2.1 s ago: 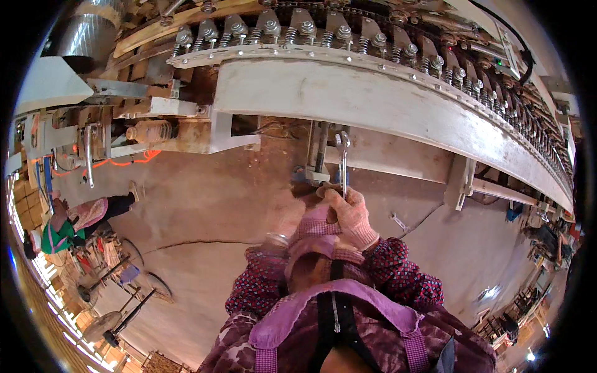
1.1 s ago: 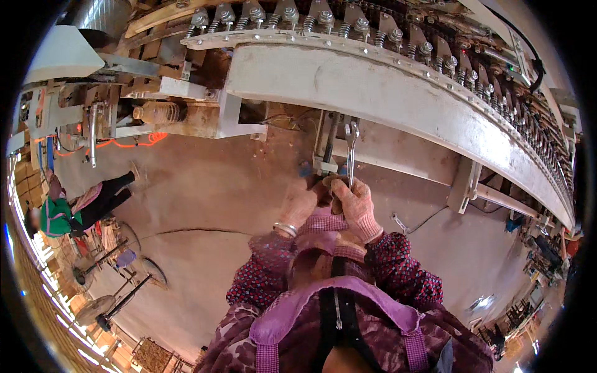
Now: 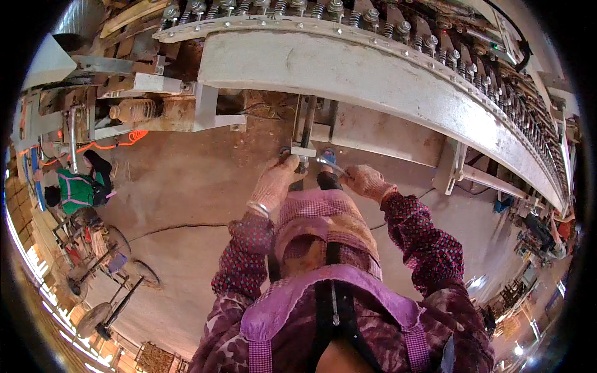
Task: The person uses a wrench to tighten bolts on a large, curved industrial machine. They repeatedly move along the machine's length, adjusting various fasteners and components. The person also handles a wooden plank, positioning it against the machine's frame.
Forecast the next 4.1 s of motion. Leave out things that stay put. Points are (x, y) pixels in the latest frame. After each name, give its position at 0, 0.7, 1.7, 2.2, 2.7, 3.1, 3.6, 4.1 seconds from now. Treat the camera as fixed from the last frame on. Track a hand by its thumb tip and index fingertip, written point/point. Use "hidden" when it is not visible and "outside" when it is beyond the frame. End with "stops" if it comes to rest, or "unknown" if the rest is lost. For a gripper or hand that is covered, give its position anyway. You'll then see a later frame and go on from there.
silver open-ended wrench: (336, 168) (340, 181) (320, 170) (320, 172) hidden hidden hidden (344, 198)
wooden plank: (145, 9) (145, 9) (145, 9) (145, 9) (145, 9) (145, 9) (145, 9) outside
left hand: (295, 159)/(301, 159) (304, 159)/(305, 164) (301, 172)/(297, 165) (305, 172)/(297, 168) (290, 175)/(297, 171) (311, 181)/(304, 172) (187, 102)/(187, 81) (166, 19)/(166, 7)
right hand: (341, 178)/(347, 177) (349, 201)/(354, 198) (329, 181)/(332, 182) (310, 172)/(310, 168) (309, 167)/(310, 164) (319, 177)/(318, 173) (322, 184)/(330, 180) (333, 203)/(332, 214)

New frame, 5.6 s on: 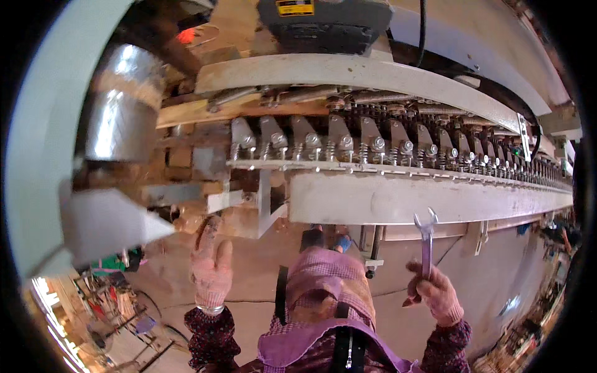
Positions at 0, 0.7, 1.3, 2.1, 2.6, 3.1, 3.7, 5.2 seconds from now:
silver open-ended wrench: (426, 252) (352, 130) (361, 130) (371, 130) (373, 130) (370, 131) (404, 200) (304, 115)
wooden plank: (238, 107) (240, 108) (261, 98) (265, 103) (264, 105) (253, 105) (233, 104) (189, 109)
left hand: (223, 245)/(213, 222) (179, 161)/(170, 141) (195, 129)/(191, 104) (197, 116)/(194, 96) (187, 121)/(186, 100) (192, 120)/(185, 99) (181, 122)/(172, 100) (183, 126)/(182, 103)
right hand: (420, 282)/(409, 269) (364, 161)/(367, 153) (338, 145)/(341, 143) (382, 157)/(385, 150) (380, 158)/(381, 145) (387, 160)/(383, 140) (415, 228)/(415, 200) (325, 138)/(322, 124)

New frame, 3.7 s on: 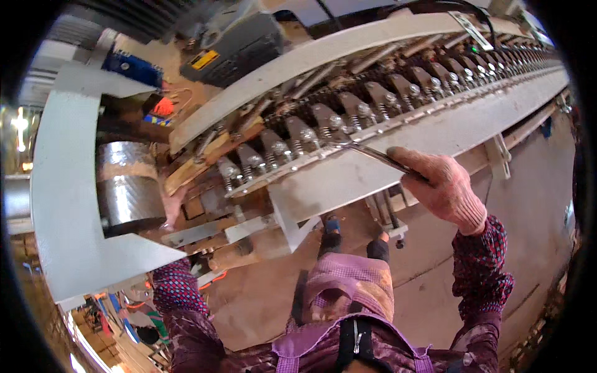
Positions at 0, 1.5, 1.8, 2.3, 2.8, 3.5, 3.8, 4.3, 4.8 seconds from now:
silver open-ended wrench: (381, 158) (264, 133) (295, 140) (333, 175) (330, 188) (264, 165) (404, 176) (506, 283) (512, 289)
wooden plank: (213, 153) (180, 174) (176, 182) (166, 187) (185, 200) (215, 208) (306, 234) (446, 297) (456, 286)
left hand: (183, 187)/(168, 173) (186, 189)/(176, 171) (186, 188)/(179, 169) (182, 202)/(174, 183) (198, 211)/(191, 188) (196, 206)/(186, 181) (205, 243)/(188, 229) (409, 285)/(417, 280) (409, 278)/(405, 275)
right hand: (406, 178)/(392, 152) (290, 142)/(283, 132) (326, 143)/(305, 125) (362, 193)/(349, 172) (339, 222)/(333, 211) (243, 201)/(263, 193) (368, 227)/(379, 211) (482, 312)/(481, 299) (502, 305)/(499, 298)

